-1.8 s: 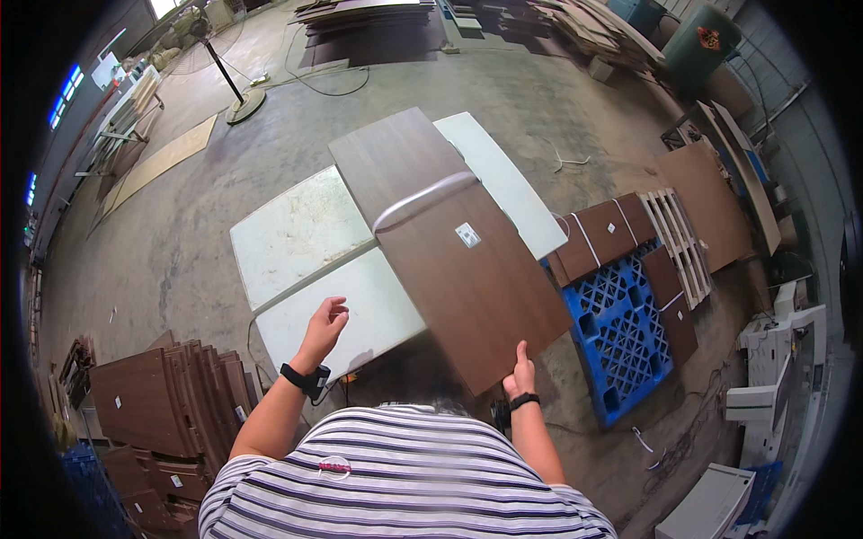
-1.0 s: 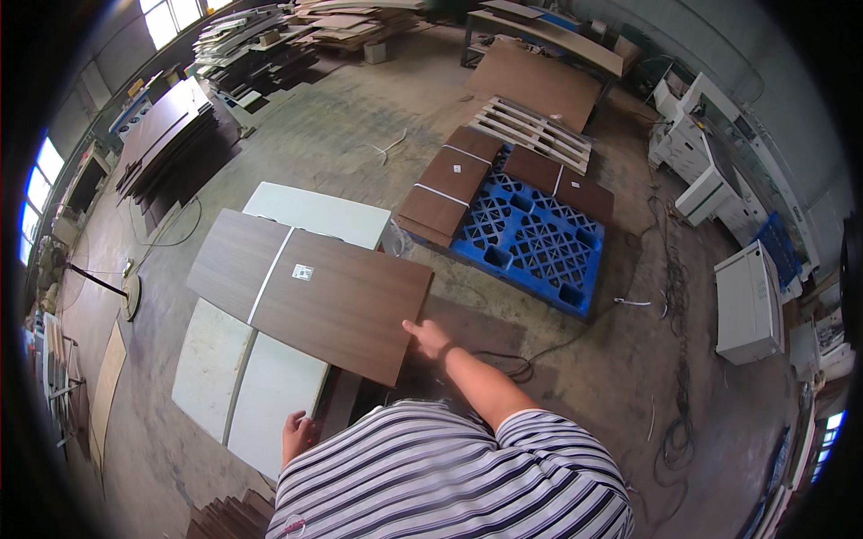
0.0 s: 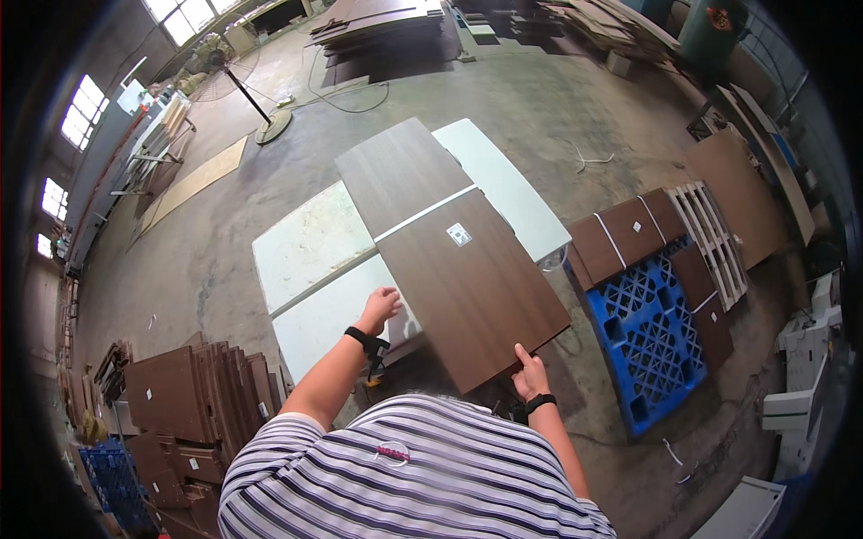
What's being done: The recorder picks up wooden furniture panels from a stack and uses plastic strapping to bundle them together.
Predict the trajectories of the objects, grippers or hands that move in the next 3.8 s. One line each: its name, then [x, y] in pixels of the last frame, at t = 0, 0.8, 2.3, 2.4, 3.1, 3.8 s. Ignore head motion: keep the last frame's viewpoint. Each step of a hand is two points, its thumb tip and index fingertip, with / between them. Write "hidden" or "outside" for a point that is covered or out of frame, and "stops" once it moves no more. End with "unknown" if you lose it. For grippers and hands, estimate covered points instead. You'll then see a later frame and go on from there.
strapped bundle of brown panels: [442, 247] [476, 282] [678, 376] [684, 375] [678, 343] [675, 339]
left hand: [400, 290]/[398, 287] [401, 270]/[411, 277] [653, 332]/[652, 331] [664, 332]/[662, 333] [652, 302]/[651, 303] [660, 313]/[651, 315]
right hand: [518, 344]/[516, 340] [578, 368]/[575, 370] [700, 460]/[684, 466] [702, 462]/[688, 468] [694, 399]/[684, 405] [695, 410]/[686, 416]

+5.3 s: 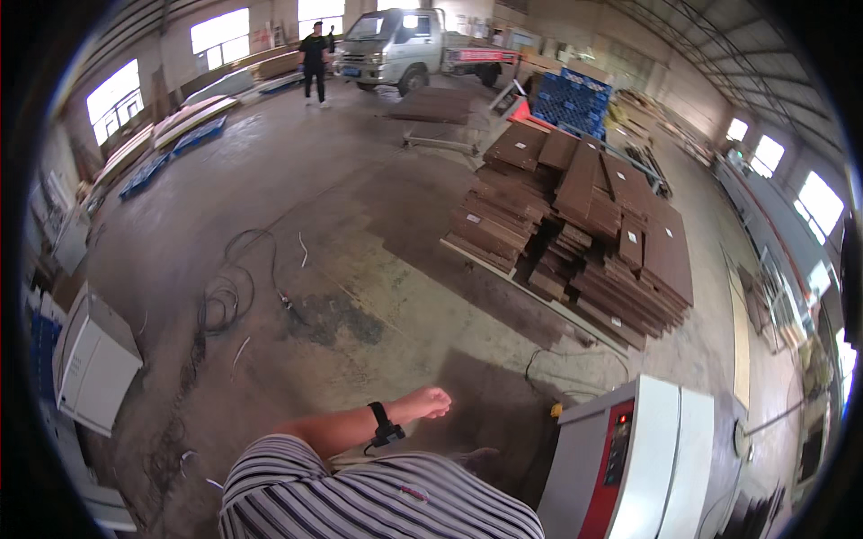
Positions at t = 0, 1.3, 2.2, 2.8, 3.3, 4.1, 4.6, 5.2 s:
wide brown panel with drilled holes: [666, 249] [666, 249] [672, 260] [682, 273] [681, 284] [678, 294] [682, 347] [636, 471]
long plain brown panel: hidden hidden [664, 276] [672, 299] [670, 315] [665, 330] [663, 366] [625, 467]
left hand: [449, 400]/[449, 403] [643, 299]/[633, 281] [645, 290]/[644, 304] [662, 318]/[660, 330] [657, 300]/[657, 311] [659, 277]/[659, 287] [649, 318]/[649, 322] [647, 424]/[645, 426]
right hand: [509, 536]/[505, 536] [683, 331]/[685, 338] [688, 342]/[687, 349] [694, 364]/[687, 367] [692, 382]/[683, 384] [694, 415]/[684, 416] [649, 480]/[641, 484] [503, 528]/[489, 523]

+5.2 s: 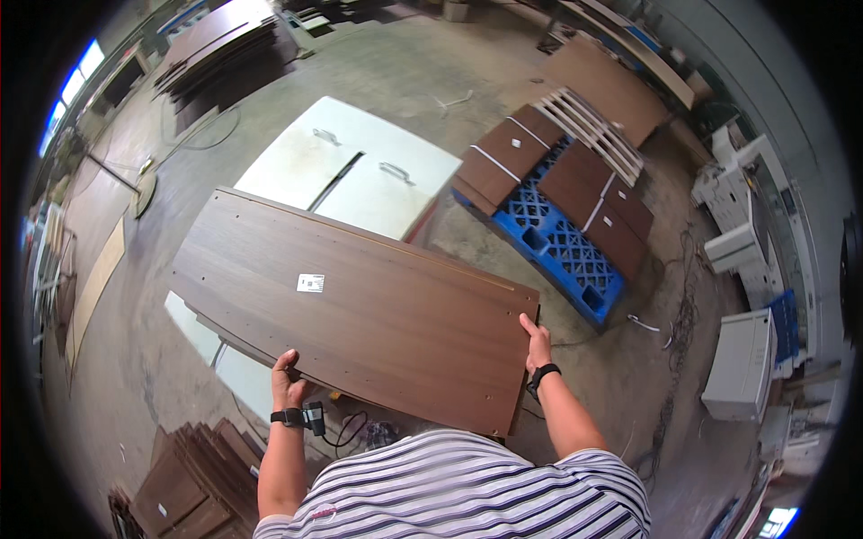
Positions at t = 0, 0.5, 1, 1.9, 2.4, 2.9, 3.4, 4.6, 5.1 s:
wide brown panel with drilled holes: [344, 303] [383, 243] [365, 217] [382, 229] [410, 244] [382, 241] [368, 251] outside outside
long plain brown panel: [341, 310] [380, 251] [365, 224] [371, 237] [395, 248] [281, 280] stops
left hand: [290, 350]/[292, 348] [311, 304]/[312, 309] [323, 275]/[318, 273] [450, 346]/[447, 350] [437, 330]/[435, 349] [426, 332]/[420, 329] [387, 308]/[407, 317] outside outside
right hand: [523, 313]/[521, 319] [527, 283]/[526, 292] [526, 271]/[518, 277] [555, 269]/[558, 264] [578, 278]/[573, 279] [558, 268]/[549, 267] [546, 292]/[538, 294] [266, 426]/[285, 427] outside

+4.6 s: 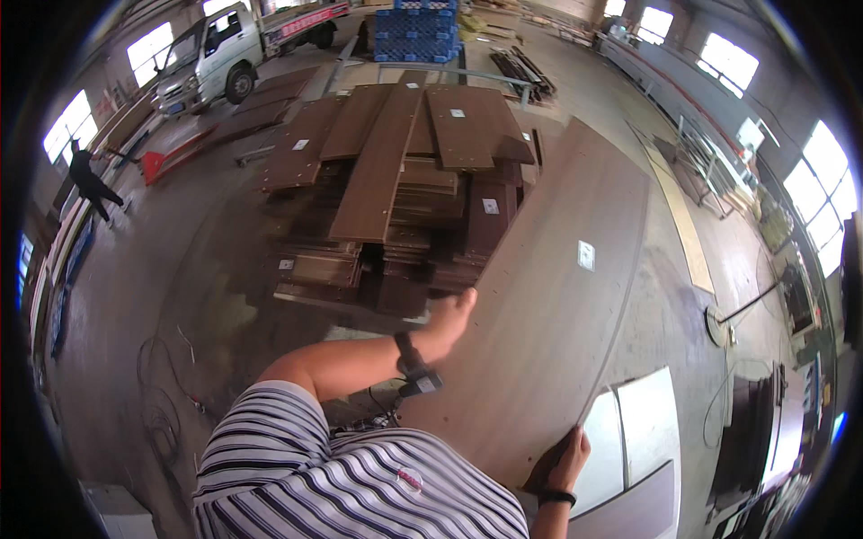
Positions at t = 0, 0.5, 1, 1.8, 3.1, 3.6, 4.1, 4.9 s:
wide brown panel with drilled holes: [546, 303] [446, 198] [449, 162] [436, 161] [552, 208] [574, 227] [556, 216] [555, 210]
left hand: [471, 287]/[467, 312] [364, 204]/[371, 219] [363, 243]/[374, 212] [373, 255]/[374, 223] [521, 298]/[523, 286] [546, 307]/[545, 302] [486, 295]/[486, 299] [442, 262]/[453, 267]
right hand: [581, 424]/[565, 430] [515, 259]/[507, 271] [539, 284]/[539, 290] [522, 238]/[512, 245] [618, 331]/[619, 332] [633, 328]/[632, 329] [598, 296]/[602, 302] [512, 260]/[520, 259]

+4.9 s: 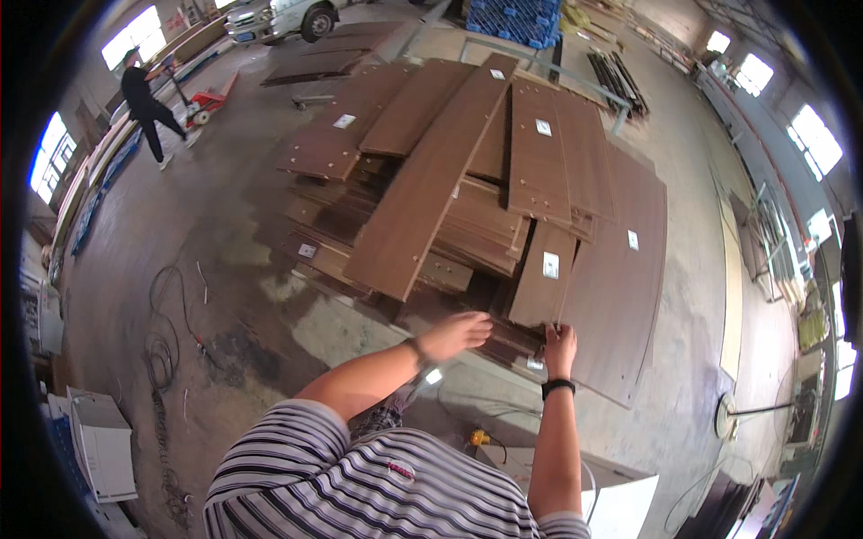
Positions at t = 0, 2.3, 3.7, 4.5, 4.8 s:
medium brown panel with drilled holes: [344, 121] [322, 134] outside outside outside
left hand: [471, 308]/[483, 312] [283, 185]/[286, 183] [416, 485]/[444, 490] outside [468, 526]/[467, 522]
right hand: [550, 322]/[560, 322] [392, 391]/[388, 392] outside outside outside

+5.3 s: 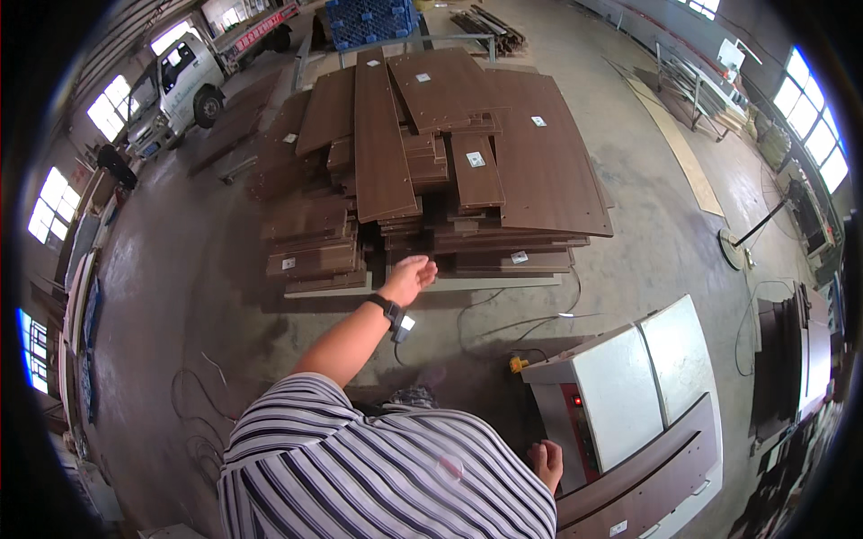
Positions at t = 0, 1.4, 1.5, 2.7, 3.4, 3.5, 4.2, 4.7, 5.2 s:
long plain brown panel: [634, 478] [634, 478] [634, 478] [571, 509] [605, 501] [605, 501] [605, 501] [605, 501] [560, 496]
small narrow grooved brown panel: [476, 168] [643, 377] [656, 415] [661, 458] stops
white plastic strap: hidden hidden hidden [628, 376] [681, 403] [690, 421] [686, 454] [687, 457] [676, 455]
left hand: [422, 255]/[425, 256] [580, 407]/[585, 402] [601, 435]/[604, 429] [620, 342]/[617, 318] [687, 368]/[708, 380] [686, 364]/[706, 375] [704, 353]/[714, 354] [672, 388]/[678, 385] [640, 401]/[647, 400]
right hand: [541, 443]/[541, 440] [541, 486]/[537, 481] [527, 530]/[528, 532] outside [693, 444]/[698, 436] [698, 464]/[702, 457] [673, 523]/[673, 519] [632, 536]/outside outside

